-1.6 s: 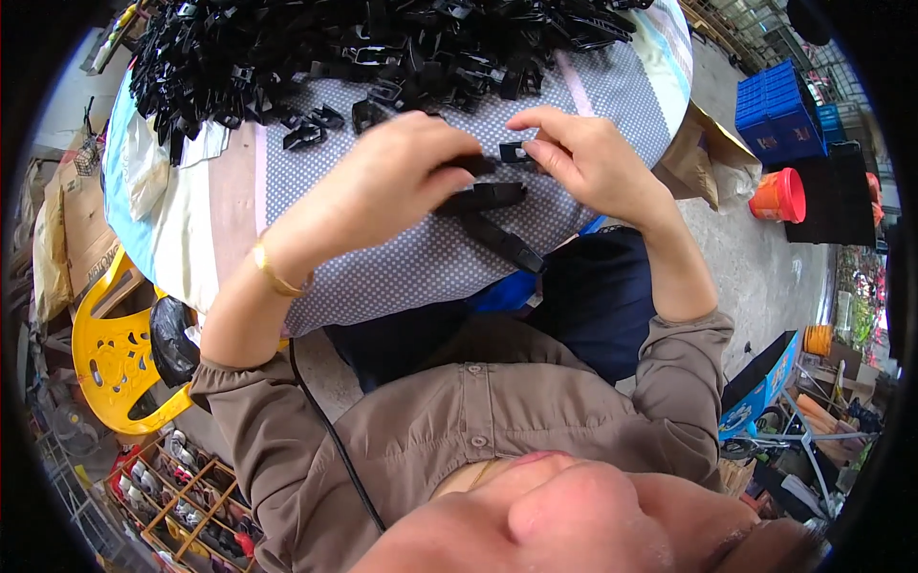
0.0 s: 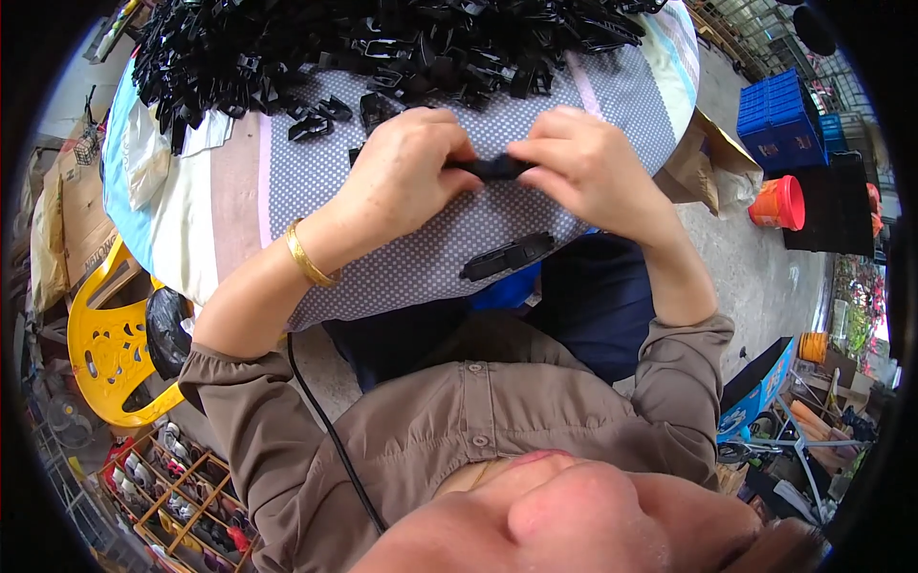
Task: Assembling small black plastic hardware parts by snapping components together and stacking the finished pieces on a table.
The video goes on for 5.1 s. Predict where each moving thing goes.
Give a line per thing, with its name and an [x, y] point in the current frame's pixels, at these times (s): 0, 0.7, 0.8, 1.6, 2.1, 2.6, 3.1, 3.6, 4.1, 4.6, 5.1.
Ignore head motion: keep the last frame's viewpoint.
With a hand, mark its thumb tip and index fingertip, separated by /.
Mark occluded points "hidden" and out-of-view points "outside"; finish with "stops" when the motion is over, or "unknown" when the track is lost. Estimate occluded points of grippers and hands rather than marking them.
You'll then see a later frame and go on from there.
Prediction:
black plastic buckle: [488, 169] [496, 236] [496, 236] [496, 236] [496, 236] [496, 236] [496, 236] [496, 236] [496, 236] hidden hidden
black plastic buckle: hidden hidden hidden [476, 176] [478, 167] [487, 175] [484, 195] [484, 195] [502, 240] [510, 250] [510, 250]
black plastic buckle: hidden hidden hidden hidden hidden hidden hidden [350, 40] [469, 171] [485, 167] [510, 207]
small black plastic clip: hidden [527, 90] [528, 90] [557, 133] [536, 139] hidden hidden hidden hidden hidden hidden
small black plastic clip: hidden hidden hidden [519, 89] [519, 89] [519, 89] [520, 87] [553, 95] [518, 212] [523, 166] hidden
left hand: [466, 185]/[457, 165] [340, 81]/[343, 59] [338, 84]/[340, 63] [469, 186]/[503, 125] [465, 175]/[462, 148] [464, 187]/[460, 165] [352, 73]/[358, 46] [326, 62]/[326, 42] [457, 164]/[477, 137] [462, 177]/[457, 155] [490, 220]/[480, 198]
right hand: [525, 181]/[517, 151] [526, 105]/[523, 76] [527, 106]/[522, 78] [554, 152]/[556, 135] [545, 157]/[538, 127] [507, 186]/[501, 162] [506, 100]/[508, 66] [556, 106]/[555, 79] [529, 225]/[512, 198] [538, 181]/[532, 153] [530, 97]/[528, 72]

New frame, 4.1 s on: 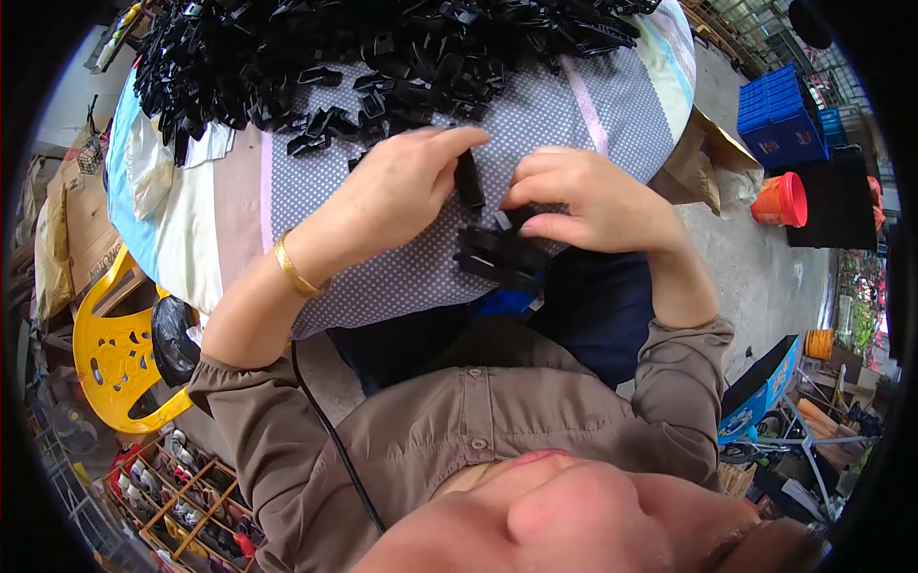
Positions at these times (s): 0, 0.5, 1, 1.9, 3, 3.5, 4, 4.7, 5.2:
black plastic buckle: [468, 178] [483, 174] [509, 213] [511, 230] stops
black plastic buckle: hidden hidden hidden [486, 181] [479, 176] [488, 180] [496, 183] [507, 210] [511, 222]
small black plastic clip: [518, 218] [522, 172] hidden hidden hidden hidden hidden hidden hidden
small black plastic clip: hidden hidden hidden hidden [542, 153] [527, 175] [528, 175] hidden hidden
left hand: [456, 171]/[475, 144] [462, 184]/[456, 161] [490, 227]/[479, 204] [479, 200]/[475, 169] [466, 184]/[467, 156] [461, 191]/[454, 172] [466, 196]/[457, 180] [476, 219]/[470, 200] [488, 174]/[472, 113]
right hand: [529, 230]/[511, 203] [537, 186]/[531, 158] [527, 102]/[525, 77] [497, 85]/[491, 62] [541, 171]/[542, 137] [545, 192]/[543, 166] [540, 193]/[541, 165] [538, 135]/[529, 111] [565, 79]/[567, 40]

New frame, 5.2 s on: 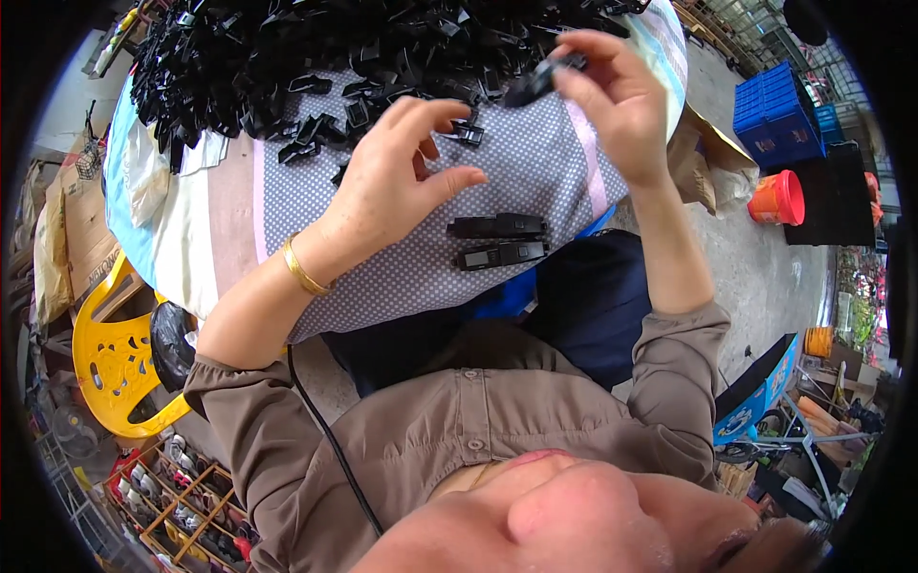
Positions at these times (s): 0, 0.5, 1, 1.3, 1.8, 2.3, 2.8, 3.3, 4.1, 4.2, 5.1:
black plastic buckle: [542, 79] [477, 189] [472, 185] [477, 187] [499, 220] [498, 253] stops
black plastic buckle: hidden hidden hidden hidden hidden [589, 74] [479, 167] [469, 170] [454, 173] [454, 173] [479, 233]
black plastic buckle: hidden hidden hidden hidden hidden hidden hidden hidden [522, 99] [522, 99] [491, 153]
small black plastic clip: [463, 133] [468, 125] [497, 177] [515, 180] hidden hidden hidden hidden hidden hidden hidden
small black plastic clip: hidden hidden hidden hidden hidden hidden hidden [500, 126] [504, 171] [502, 168] hidden
left hand: [476, 178]/[459, 118] [452, 203]/[452, 181] [451, 196]/[453, 173] [454, 199]/[449, 178] [488, 234]/[474, 212] [485, 188]/[475, 168] [458, 184]/[462, 156] [450, 178]/[463, 148] [447, 176]/[438, 150] [429, 184]/[423, 160] [472, 168]/[445, 142]
right hand: [551, 81]/[552, 42] [463, 141]/[467, 113] [522, 190]/[506, 163] [534, 191]/[524, 166] [517, 87]/[520, 62] [606, 94]/[601, 63] [498, 141]/[490, 121] [501, 137]/[497, 109] [508, 180]/[491, 151] [510, 179]/[496, 152] [511, 166]/[506, 136]

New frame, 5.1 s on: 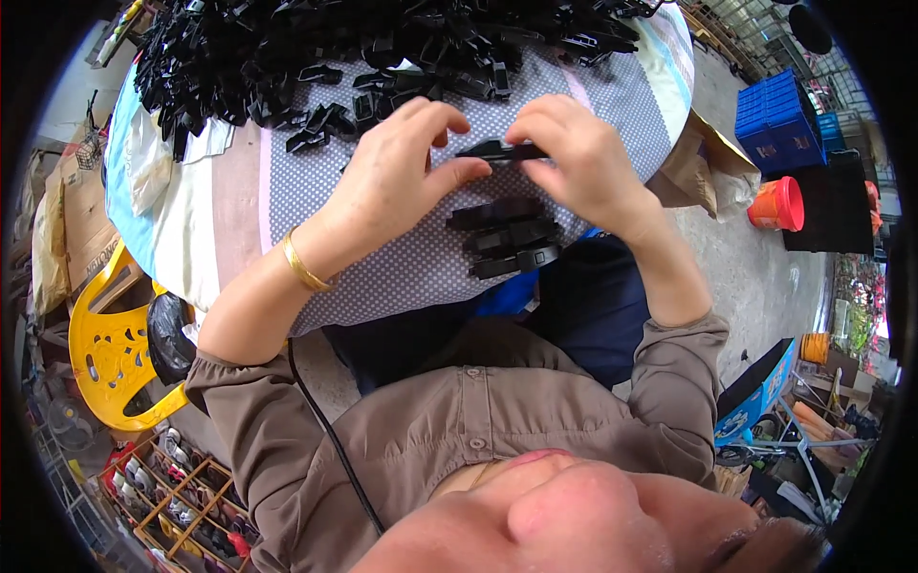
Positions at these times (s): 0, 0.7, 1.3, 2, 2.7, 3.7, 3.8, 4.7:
black plastic buckle: [501, 150] [488, 185] [483, 179] [492, 182] [492, 200] stops
black plastic buckle: hidden hidden hidden hidden hidden [482, 153] [482, 153] [503, 196]
small black plastic clip: hidden [421, 95] [507, 170] [529, 178] hidden hidden hidden hidden
small black plastic clip: hidden hidden [474, 108] [474, 108] [471, 107] [525, 149] [525, 150] hidden
left hand: [482, 164]/[455, 137] [471, 199]/[466, 173] [472, 194]/[464, 170] [471, 197]/[457, 178] [448, 140]/[446, 109] [455, 163]/[453, 144] [454, 164]/[453, 143] [481, 170]/[473, 120]
right hand: [520, 163]/[517, 134] [439, 105]/[418, 83] [521, 158]/[503, 146] [545, 192]/[535, 165] [471, 120]/[460, 87] [537, 164]/[533, 137] [539, 164]/[534, 138] [502, 139]/[482, 133]

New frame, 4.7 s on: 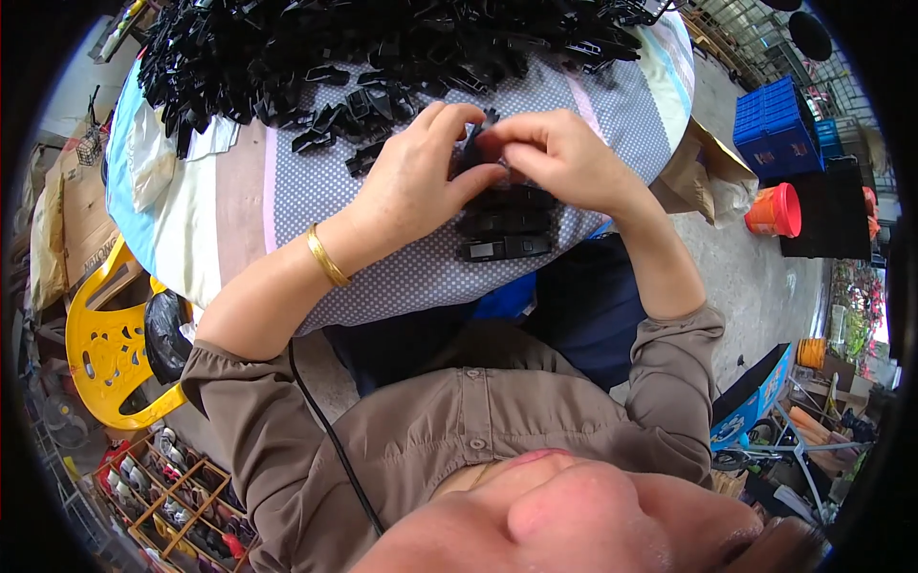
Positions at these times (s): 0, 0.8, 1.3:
black plastic buckle: [475, 143] [488, 171] [490, 166]
small black plastic clip: hidden [550, 109] [531, 158]
left hand: [486, 173]/[479, 124] [471, 181]/[475, 157] [468, 180]/[459, 160]
right hand: [507, 144]/[487, 137] [544, 115]/[538, 65] [545, 173]/[529, 144]

